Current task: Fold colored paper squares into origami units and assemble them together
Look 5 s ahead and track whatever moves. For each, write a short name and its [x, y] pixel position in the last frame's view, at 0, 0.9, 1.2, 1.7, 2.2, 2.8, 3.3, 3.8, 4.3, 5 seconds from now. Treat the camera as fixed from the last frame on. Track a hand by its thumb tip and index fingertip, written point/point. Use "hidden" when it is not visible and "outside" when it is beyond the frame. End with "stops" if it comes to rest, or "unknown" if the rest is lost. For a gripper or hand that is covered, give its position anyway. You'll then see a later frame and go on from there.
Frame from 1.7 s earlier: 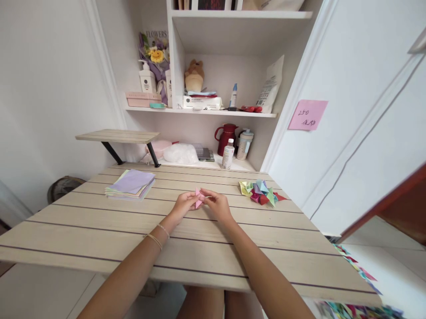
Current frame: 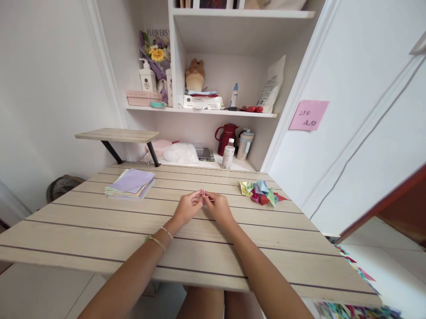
left hand: [204, 201]/[205, 191] [200, 196]/[202, 193] [203, 199]/[204, 192] [203, 201]/[205, 202] [202, 198]/[203, 200] [190, 187]/[190, 189] [196, 191]/[194, 188] [196, 192]/[196, 191] [199, 198]/[197, 193] [201, 201]/[202, 198]
right hand: [205, 197]/[200, 195] [207, 196]/[204, 192] [207, 196]/[205, 194] [205, 199]/[203, 200] [207, 197]/[204, 198] [210, 194]/[209, 195] [209, 202]/[202, 197] [207, 201]/[204, 201] stops

